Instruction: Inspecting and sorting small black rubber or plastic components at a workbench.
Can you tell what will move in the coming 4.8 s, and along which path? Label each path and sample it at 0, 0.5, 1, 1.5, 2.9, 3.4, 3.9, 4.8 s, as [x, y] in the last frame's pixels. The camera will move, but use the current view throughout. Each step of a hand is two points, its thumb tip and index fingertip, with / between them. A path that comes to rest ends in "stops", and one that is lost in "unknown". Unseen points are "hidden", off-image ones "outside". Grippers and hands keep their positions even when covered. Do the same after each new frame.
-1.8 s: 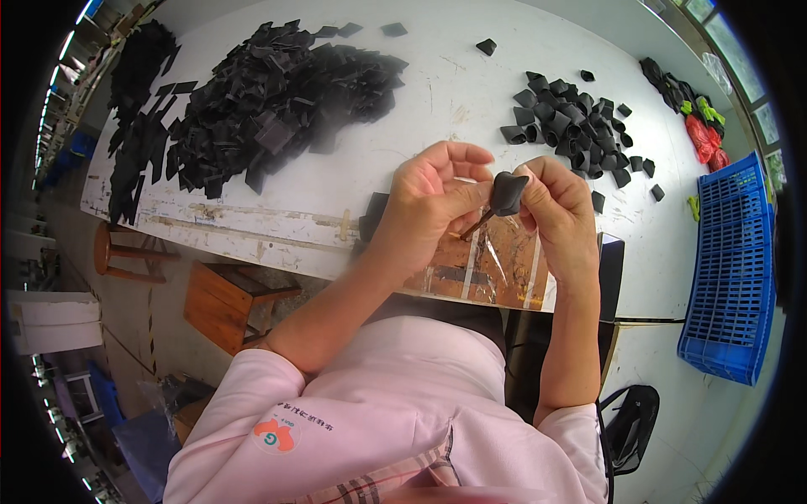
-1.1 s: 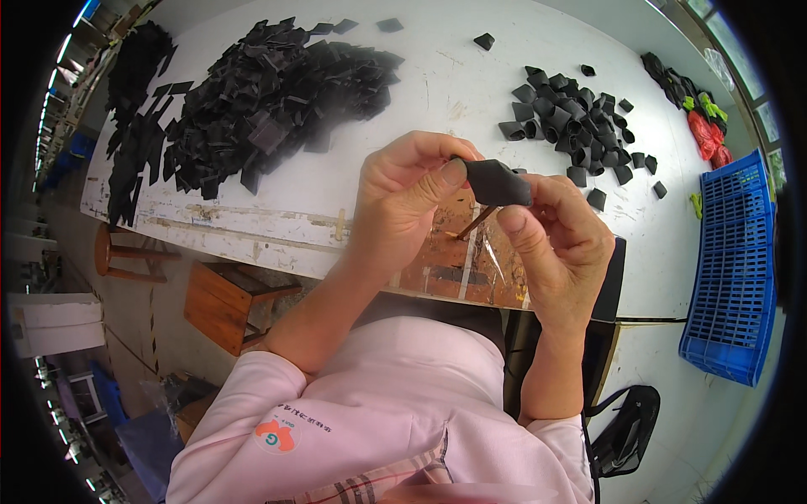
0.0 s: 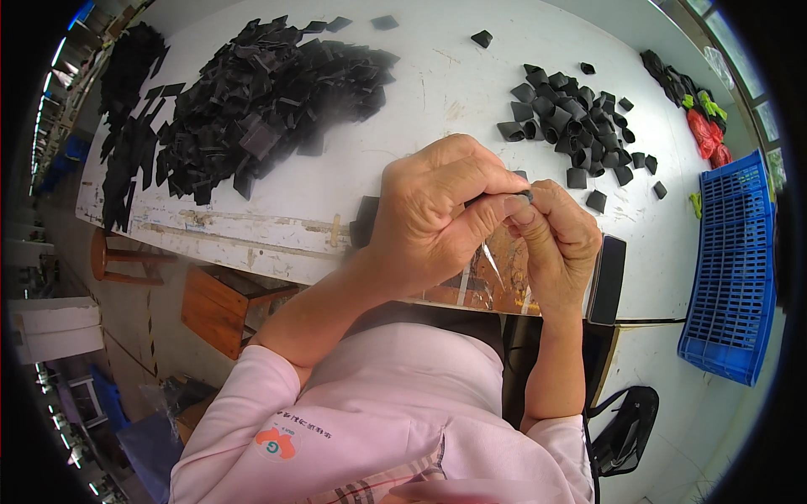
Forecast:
small black fabric sleeve: [521, 195] [515, 192] [510, 203] [519, 202] [529, 196] [512, 202] [503, 197] [499, 207]
left hand: [521, 202]/[524, 185] [518, 197]/[513, 184] [509, 204]/[506, 192] [512, 203]/[508, 190] [524, 197]/[509, 194] [508, 195]/[502, 195] [507, 199]/[503, 192] [506, 210]/[500, 198]
right hand: [508, 204]/[506, 202] [502, 203]/[503, 195] [499, 207]/[500, 201] [502, 208]/[506, 208] [507, 211]/[508, 209] [495, 211]/[508, 200] [493, 206]/[502, 200] [489, 216]/[503, 203]

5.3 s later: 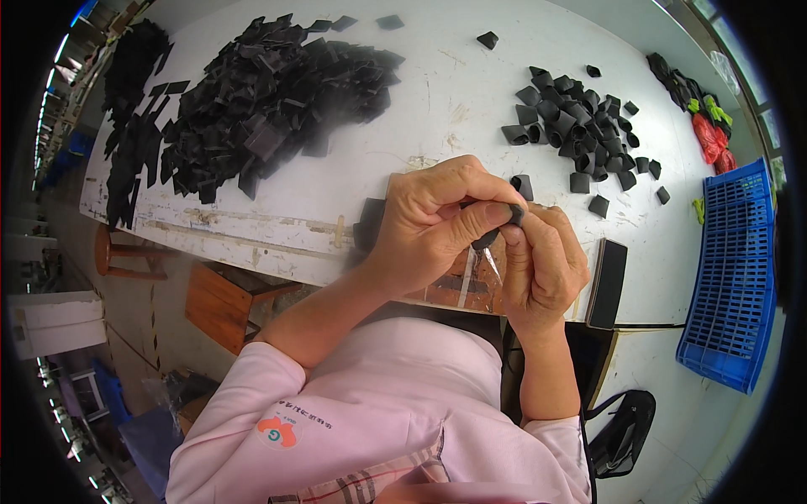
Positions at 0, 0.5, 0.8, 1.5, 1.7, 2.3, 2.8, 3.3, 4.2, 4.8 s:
small black fabric sleeve: hidden hidden hidden hidden hidden [369, 268] [423, 276] [423, 284] [441, 264] [499, 200]
left hand: [505, 211]/[516, 208] [513, 209]/[522, 207] [515, 208]/[522, 205] [511, 208]/[519, 199] [497, 207]/[503, 198] [353, 247]/[346, 224] [384, 258]/[383, 246] [402, 276]/[407, 280] [426, 267]/[427, 253] [469, 187]/[484, 173]
right hand: [499, 221]/[510, 213] [502, 222]/[514, 214] [504, 221]/[517, 210] [504, 225]/[518, 216] [507, 222]/[518, 216] [509, 260]/[497, 254] [420, 291]/[422, 277] [443, 287]/[437, 275] [453, 262]/[457, 259] [536, 178]/[518, 214]

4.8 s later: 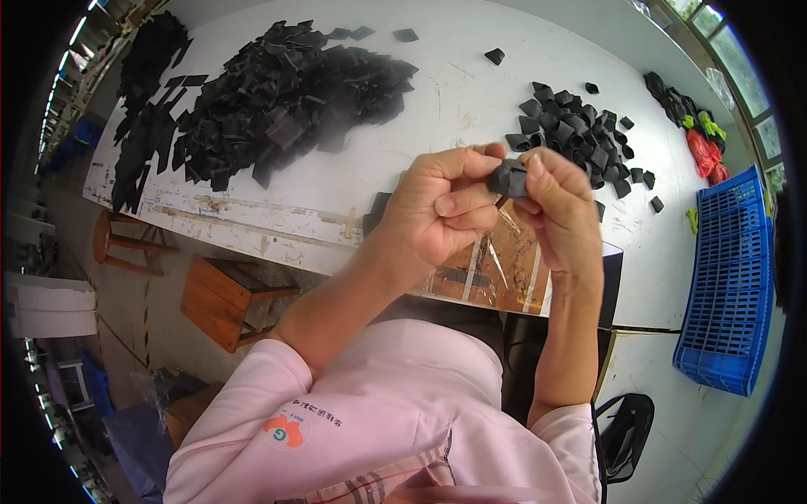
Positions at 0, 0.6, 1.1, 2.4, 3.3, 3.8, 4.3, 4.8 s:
small black fabric sleeve: [508, 179] [516, 197] [500, 180] [505, 188] hidden hidden hidden hidden
small black fabric sleeve: hidden hidden hidden hidden hidden hidden [448, 255] [462, 289]
left hand: [482, 168]/[495, 155] [523, 176]/[525, 168] [479, 143]/[489, 149] [511, 191]/[505, 187] [413, 207]/[411, 202] [416, 209]/[409, 202] [433, 265]/[434, 265] [456, 267]/[458, 273]
right hand: [540, 159]/[524, 194] [490, 217]/[527, 188] [512, 188]/[522, 186] [511, 203]/[516, 195] [470, 249]/[463, 259] [441, 245]/[422, 260] [463, 240]/[447, 246] [470, 264]/[468, 267]

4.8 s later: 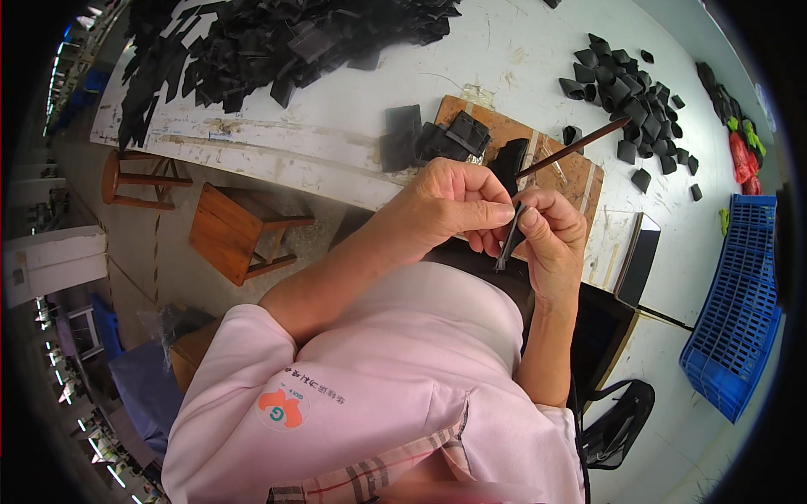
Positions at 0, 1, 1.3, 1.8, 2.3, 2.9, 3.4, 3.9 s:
small black fabric sleeve: [511, 236] [521, 184] [544, 174] [536, 176] [583, 190] [602, 173] [583, 128] [587, 137]
left hand: [511, 208]/[509, 216] [508, 176]/[511, 170] [526, 152]/[522, 137] [533, 163]/[527, 155] [533, 146]/[547, 141] [580, 139]/[583, 147] [556, 94]/[581, 88] [570, 116]/[580, 95]
right hand: [523, 208]/[518, 211] [525, 194]/[531, 183] [557, 185]/[562, 181] [541, 185]/[549, 176] [624, 182]/[604, 191] [638, 153]/[609, 173] [610, 106]/[587, 134] [602, 116]/[581, 146]

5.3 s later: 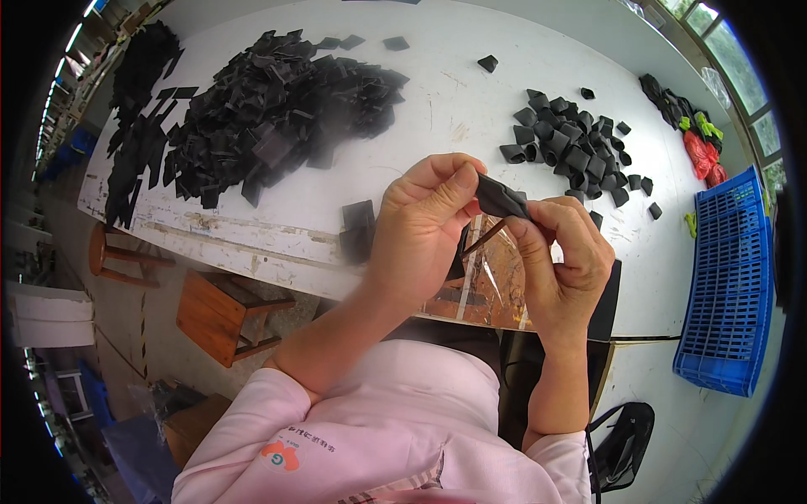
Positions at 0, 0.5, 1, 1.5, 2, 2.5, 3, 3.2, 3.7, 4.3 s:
small black fabric sleeve: [501, 199] [494, 201] [509, 218] [507, 214] [508, 212] [506, 243] [465, 295] [599, 204] hidden hidden
left hand: [462, 170]/[478, 166] [463, 177]/[475, 178] [506, 212]/[511, 202] [512, 209]/[511, 204] [505, 204]/[511, 195] [485, 274]/[484, 237] [452, 291]/[454, 280] [421, 292]/[424, 283] [426, 333]/[441, 311] [487, 390]/[517, 376]
right hand: [511, 222]/[521, 216] [518, 217]/[521, 212] [516, 227]/[512, 216] [504, 217]/[499, 209] [510, 225]/[513, 208] [516, 262]/[487, 272] [482, 285]/[477, 290] [598, 205]/[588, 215] [586, 245]/[581, 248] [576, 254]/[571, 258]

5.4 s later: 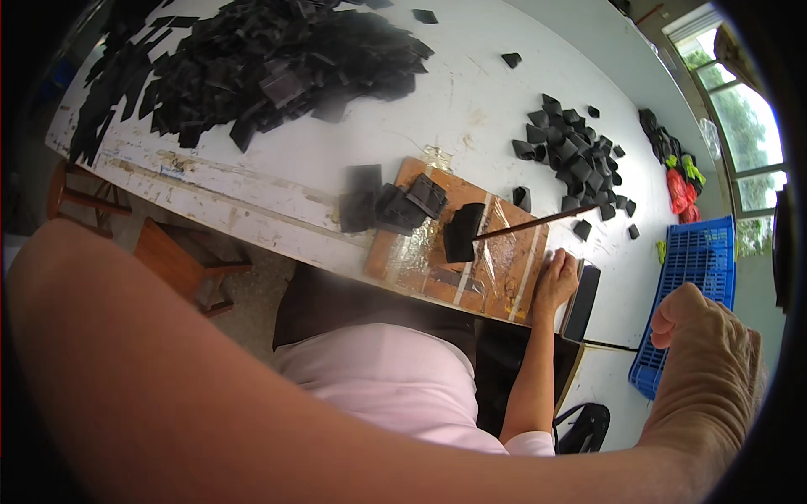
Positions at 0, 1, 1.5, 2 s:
left hand: [461, 366]/[517, 340] [431, 206]/[451, 169] [298, 196]/[298, 190] [302, 200]/[302, 194]

